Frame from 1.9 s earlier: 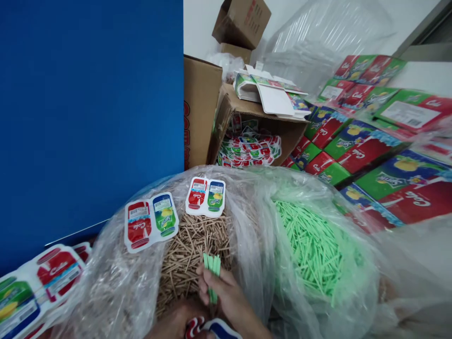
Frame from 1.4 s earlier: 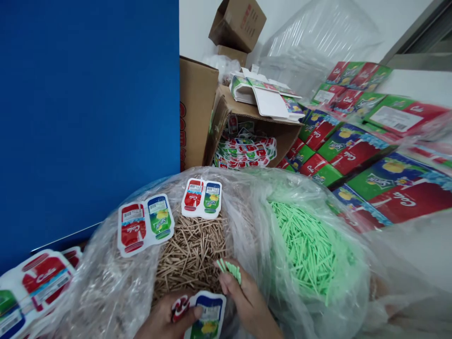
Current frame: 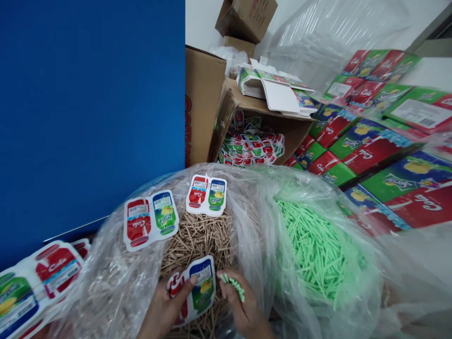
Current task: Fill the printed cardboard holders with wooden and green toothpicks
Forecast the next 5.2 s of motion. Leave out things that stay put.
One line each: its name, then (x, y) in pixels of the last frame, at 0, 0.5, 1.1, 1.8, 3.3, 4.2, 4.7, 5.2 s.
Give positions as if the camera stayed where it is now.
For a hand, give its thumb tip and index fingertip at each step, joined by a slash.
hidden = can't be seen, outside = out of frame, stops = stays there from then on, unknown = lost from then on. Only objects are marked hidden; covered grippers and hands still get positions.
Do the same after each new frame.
cola and lemon printed holder: (191, 291) (191, 291) (190, 295) (197, 293) (204, 294) (150, 251) (151, 216) (150, 213)
bunch of green toothpicks: (234, 284) (232, 287) (261, 282) hidden hidden hidden hidden hidden
left hand: (197, 274)/(190, 287) (197, 276)/(190, 289) (195, 274)/(194, 278) (201, 280)/(196, 291) (211, 295)/(212, 299) (124, 250)/(132, 243) (135, 203)/(134, 197) (188, 186)/(182, 180)
right hand: (228, 285)/(216, 275) (226, 287)/(214, 277) (254, 281)/(242, 271) unknown

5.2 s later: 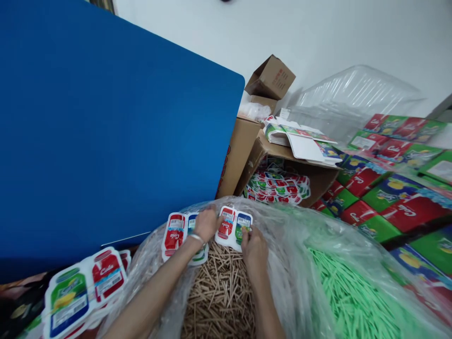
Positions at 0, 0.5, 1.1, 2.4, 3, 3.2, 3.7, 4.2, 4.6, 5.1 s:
cola and lemon printed holder: (234, 227) (235, 228) (234, 222) (191, 329) outside (165, 337) outside outside outside outside
bunch of wooden toothpicks: hidden hidden hidden hidden hidden hidden (244, 335) outside (238, 338) (244, 329)
left hand: (222, 215)/(217, 209) (224, 214)/(220, 210) (230, 207)/(227, 208) (180, 313)/(182, 313) (168, 317)/(167, 309) (150, 315)/(148, 302) outside outside outside outside
right hand: (247, 229)/(246, 228) (250, 234)/(248, 232) (250, 239)/(254, 229) outside outside outside (243, 319)/(237, 332) (247, 311)/(230, 315) (233, 319)/(228, 307) (237, 328)/(228, 322)

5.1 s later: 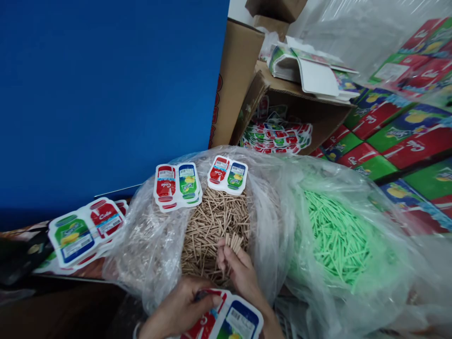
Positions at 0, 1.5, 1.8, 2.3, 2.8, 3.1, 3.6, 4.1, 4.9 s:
cola and lemon printed holder: (222, 318) (203, 250) (211, 248) (212, 254) (206, 250) (199, 249) (199, 257) (212, 278) (204, 294)
bunch of wooden toothpicks: (232, 248) (252, 246) (247, 251) (246, 255) (238, 257) (238, 257) (241, 252) (247, 232) (246, 236)
left hand: (220, 294)/(209, 314) (199, 240)/(197, 247) (211, 240)/(208, 243) (214, 246)/(208, 258) (207, 239)/(208, 248) (198, 237)/(199, 242) (200, 240)/(197, 247) (217, 254)/(215, 258) (212, 274)/(210, 275)
right hand: (226, 247)/(218, 245) (244, 245)/(236, 253) (242, 249)/(233, 250) (241, 252)/(230, 251) (235, 256)/(225, 258) (233, 257)/(224, 257) (238, 252)/(229, 255) (243, 225)/(235, 227) (238, 230)/(231, 233)

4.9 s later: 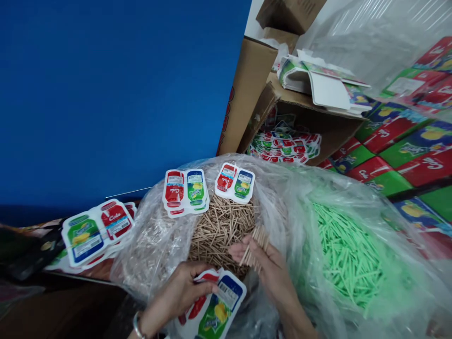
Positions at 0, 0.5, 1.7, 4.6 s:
cola and lemon printed holder: (210, 305) (219, 308) (219, 303) hidden
bunch of wooden toothpicks: (254, 248) (254, 251) (243, 255) hidden
left hand: (218, 285)/(216, 285) (214, 277)/(218, 291) (220, 279)/(221, 277) unknown
right hand: (247, 241)/(238, 243) (250, 241)/(243, 243) (229, 257)/(218, 258) (380, 251)/(374, 240)

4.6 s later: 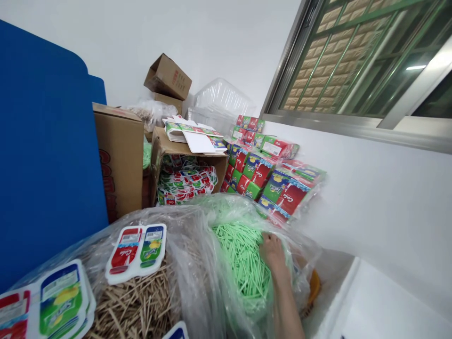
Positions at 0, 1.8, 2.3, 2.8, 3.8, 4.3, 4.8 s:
bunch of green toothpicks: hidden (253, 247) outside outside outside outside (186, 337)
right hand: (266, 245)/(262, 238) (253, 234)/(249, 239) outside outside outside outside (180, 335)/outside

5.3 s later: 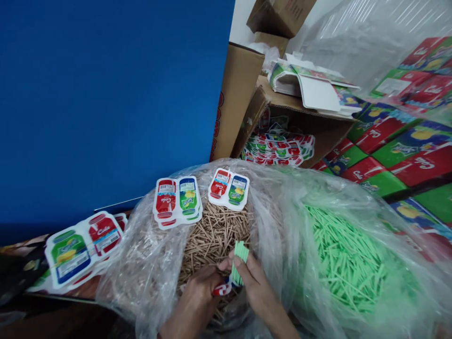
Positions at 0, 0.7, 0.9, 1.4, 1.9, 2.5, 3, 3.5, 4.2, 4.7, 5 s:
cola and lemon printed holder: (226, 285) (212, 284) (208, 294) (181, 245) (175, 198) stops
cola and lemon printed holder: (229, 188) (229, 188) (229, 188) (229, 188) (229, 188) (227, 188) (228, 185) (235, 257) (202, 267) (206, 266) (204, 269)
left hand: (220, 284)/(224, 295) (221, 283)/(218, 286) (222, 295)/(213, 302) (159, 240)/(169, 228) (164, 186)/(165, 189) (218, 180)/(215, 174) (220, 170)/(217, 168) (219, 252)/(217, 260) (198, 267)/(195, 281) (202, 264)/(202, 273) (202, 267)/(201, 277)
right hand: (235, 254)/(224, 255) (241, 282)/(226, 268) (227, 287)/(220, 288) (184, 245)/(186, 238) (185, 191)/(185, 194) (233, 201)/(232, 197) (259, 237)/(254, 227) (251, 256)/(248, 246) (254, 314)/(240, 311) (243, 304)/(231, 295) (240, 305)/(229, 295)

